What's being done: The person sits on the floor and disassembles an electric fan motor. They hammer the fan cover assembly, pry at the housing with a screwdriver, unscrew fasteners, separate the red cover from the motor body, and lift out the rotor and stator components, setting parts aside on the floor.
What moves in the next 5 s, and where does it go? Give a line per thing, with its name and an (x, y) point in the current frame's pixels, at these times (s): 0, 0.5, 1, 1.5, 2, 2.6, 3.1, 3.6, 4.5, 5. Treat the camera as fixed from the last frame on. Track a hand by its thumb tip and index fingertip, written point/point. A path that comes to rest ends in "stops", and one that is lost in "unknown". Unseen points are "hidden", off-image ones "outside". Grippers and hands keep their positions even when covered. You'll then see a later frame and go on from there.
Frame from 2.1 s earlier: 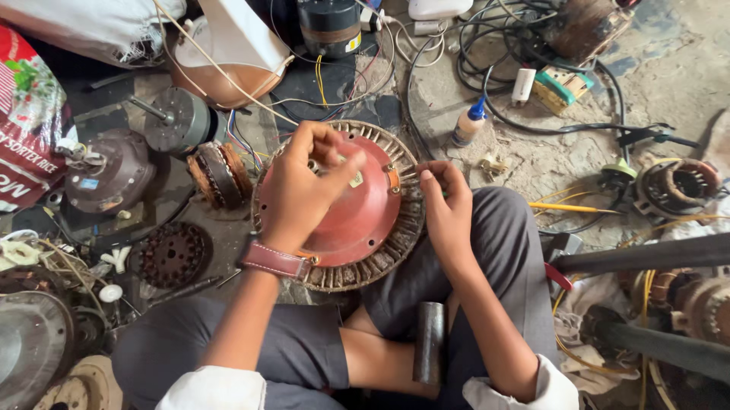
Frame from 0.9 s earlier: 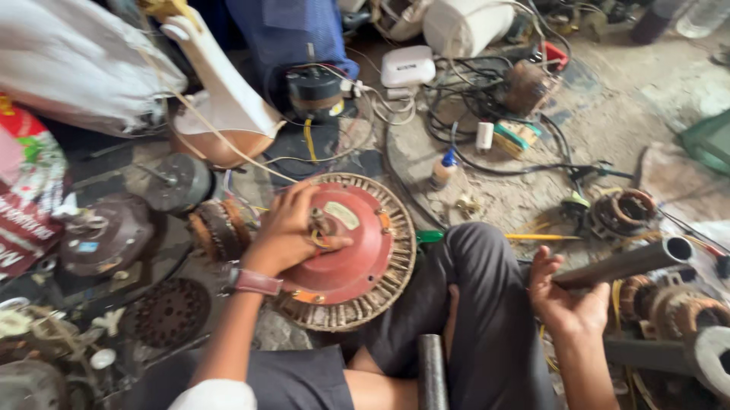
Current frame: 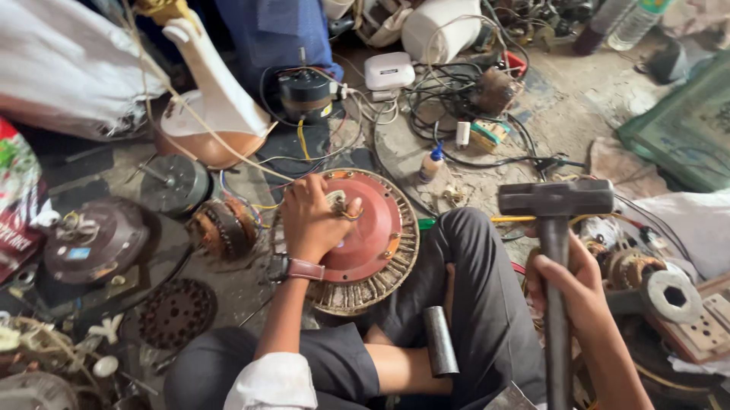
red fan motor housing: (348, 225) (359, 229) (358, 219) (364, 205) (361, 218) (371, 217) (361, 229) (356, 239) (378, 212) (401, 228)
steel-handled sledgehammer: (555, 268) (382, 240) (379, 254) (449, 202) (423, 222) (414, 217) (500, 195) (509, 254) (439, 179) (416, 149)
left hand: (356, 200)/(321, 186) (350, 208)/(332, 194) (348, 177)/(307, 174) (359, 171)/(318, 172) (377, 185)/(329, 178) (377, 186)/(326, 181) (372, 211)/(320, 194) (365, 225)/(325, 193) (381, 181)/(334, 174) (414, 196)/(360, 184)
right hand: (543, 261)/(535, 237) (346, 203)/(336, 175) (314, 207)/(328, 194) (391, 169)/(392, 162) (367, 170)/(375, 168) (360, 172)/(369, 179) (509, 140)/(474, 142) (484, 234)/(470, 236) (383, 143)/(400, 126) (378, 121)/(406, 138)

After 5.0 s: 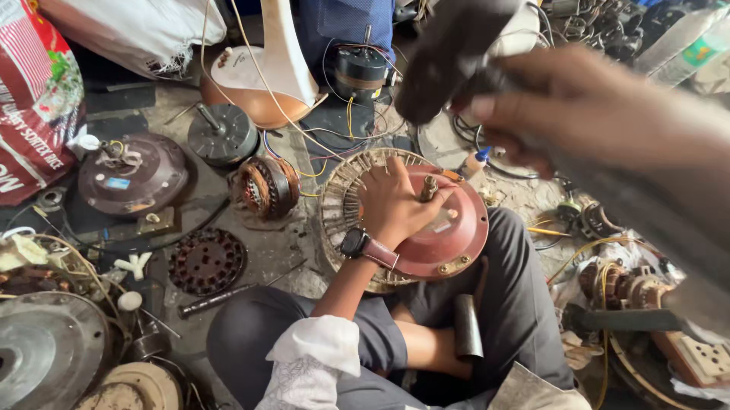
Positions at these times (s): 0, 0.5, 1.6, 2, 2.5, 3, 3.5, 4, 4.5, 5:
red fan motor housing: (431, 222) (374, 208) (375, 212) (370, 205) (362, 208) (353, 212) (343, 214) (401, 305) (442, 328) (430, 317)
steel-handled sledgehammer: (547, 131) (604, 303) (501, 316) (501, 322) (488, 334) (478, 341) (456, 345) (534, 315) (566, 302) (597, 303)
left hand: (450, 193)/(397, 173) (393, 201)/(331, 178) (343, 203)/(330, 200) (407, 230)/(365, 199) (394, 222)/(344, 199) (383, 190)/(328, 165) (354, 187)/(326, 172) (389, 267)/(359, 263) (452, 290)/(410, 266) (449, 279)/(406, 260)
right hand: (472, 107)/(486, 129) (579, 278)/(580, 285) (482, 303)/(480, 305) (482, 309)/(475, 307) (471, 325)/(463, 320) (463, 341)/(458, 331) (440, 354)/(438, 345) (518, 300)/(518, 322) (482, 307)/(477, 296) (514, 297)/(517, 289)

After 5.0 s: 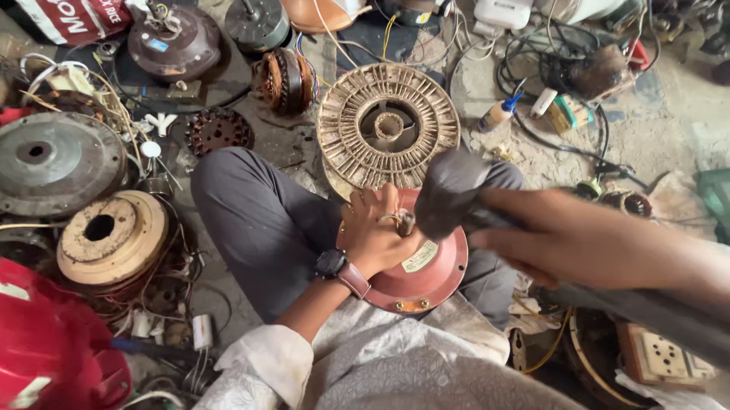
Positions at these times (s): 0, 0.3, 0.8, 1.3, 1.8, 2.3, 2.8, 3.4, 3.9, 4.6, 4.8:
red fan motor housing: (405, 253) (412, 254) (392, 257) (407, 293) (413, 275) (390, 294) (381, 297) (388, 293) (400, 280) (426, 264) (415, 266)
steel-handled sledgehammer: (547, 262) (538, 264) (548, 236) (559, 166) (595, 174) (652, 239) (588, 324) (559, 307) (530, 285) (558, 251) (621, 183)
left hand: (432, 222)/(398, 194) (436, 221)/(401, 179) (404, 221)/(377, 186) (433, 262)/(397, 236) (431, 251)/(391, 221) (411, 273)/(365, 247) (394, 304)/(437, 274) (408, 287)/(411, 243) (419, 257)/(401, 222) (442, 241)/(411, 200) (442, 238)/(405, 207)
right hand: (467, 234)/(479, 233) (456, 222)/(468, 214) (481, 216)/(486, 207) (499, 175)/(511, 143) (513, 137)/(514, 138) (645, 185)/(590, 185) (577, 263)/(551, 272) (541, 252)/(512, 258) (452, 248)/(456, 242) (475, 215)/(488, 202) (549, 175)/(565, 165)

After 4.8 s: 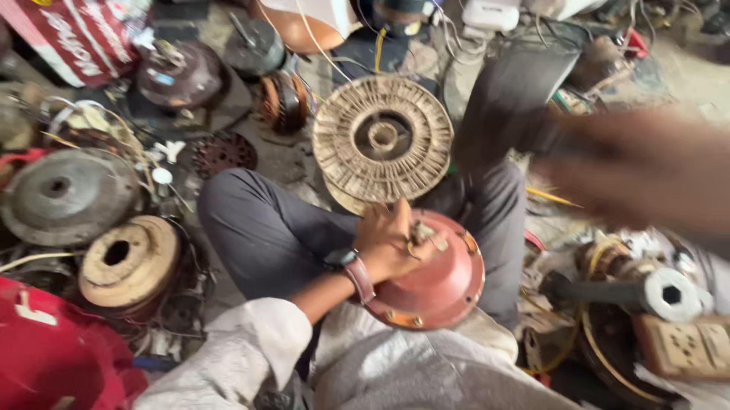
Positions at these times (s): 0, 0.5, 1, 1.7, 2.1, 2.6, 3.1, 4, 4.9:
red fan motor housing: (422, 270) (412, 260) (430, 246) (402, 224) (390, 238) (387, 271) (415, 300) (347, 174) (360, 147)
steel-handled sledgehammer: (616, 171) (622, 120) (615, 157) (653, 273) (563, 315) (547, 317) (554, 321) (571, 184) (604, 144)
left hand: (447, 239)/(408, 212) (433, 228)/(396, 207) (448, 222)/(410, 192) (382, 238)/(344, 225) (398, 217)/(354, 208) (388, 250)/(355, 235) (391, 270)/(399, 249) (354, 158)/(322, 137) (367, 120)/(351, 110)
right hand: (542, 168)/(558, 157) (529, 128)/(562, 137) (492, 100)/(485, 80) (615, 230)/(597, 232) (531, 281)/(522, 287) (528, 291)/(514, 293) (535, 285)/(521, 289) (565, 200)/(556, 198) (386, 200)/(380, 191)

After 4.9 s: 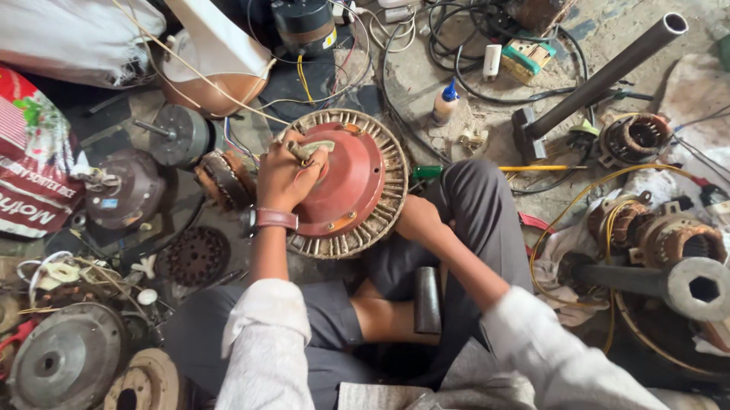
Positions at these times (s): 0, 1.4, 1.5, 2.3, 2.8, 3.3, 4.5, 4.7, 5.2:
red fan motor housing: (327, 179) (327, 155) (328, 156) (336, 172) (354, 159) (350, 162) (343, 182) (341, 184) (341, 171)
green-handled screwdriver with yellow shaft: hidden (405, 241) (403, 241) (420, 243) (457, 213) (471, 188) (431, 291) (449, 285) (451, 235)
left hand: (323, 151)/(304, 145) (323, 126)/(315, 131) (323, 127)/(315, 132) (337, 147)/(327, 112) (357, 136)/(346, 102) (347, 138)/(330, 109) (340, 160)/(333, 122) (340, 165)/(333, 124) (340, 148)/(333, 115)
right hand: (378, 214)/(369, 206) (407, 261)/(393, 212) (406, 259)/(391, 213) (434, 267)/(411, 224) (446, 230)/(421, 203) (461, 202)/(486, 185) (407, 298)/(441, 320) (435, 302)/(449, 306) (459, 253)/(442, 217)

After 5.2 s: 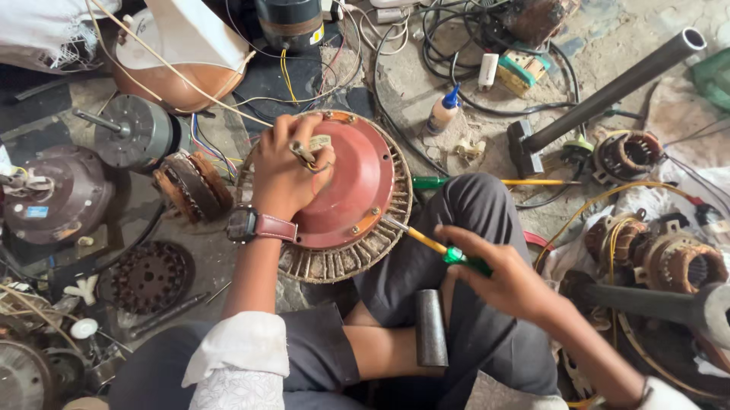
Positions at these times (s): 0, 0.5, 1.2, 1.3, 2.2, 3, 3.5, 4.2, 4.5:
red fan motor housing: (326, 180) (330, 178) (349, 179) (349, 181) (324, 177) (317, 177) (313, 174) (320, 177) (331, 178)
green-handled screwdriver with yellow shaft: (445, 251) (441, 258) (455, 230) (454, 224) (447, 215) (407, 282) (409, 285) (408, 278) (437, 271)
left hand: (326, 154)/(319, 119) (331, 153)/(326, 118) (357, 149)/(343, 117) (359, 149)/(342, 116) (346, 164)/(304, 110) (324, 159)/(292, 116) (319, 151)/(283, 112) (323, 153)/(294, 113) (333, 154)/(304, 118)
right hand: (453, 270)/(436, 231) (444, 272)/(430, 248) (449, 246)/(436, 228) (447, 243)/(434, 228) (450, 236)/(436, 196) (408, 300)/(396, 260) (410, 303)/(400, 261) (415, 307)/(406, 264) (442, 289)/(423, 253)

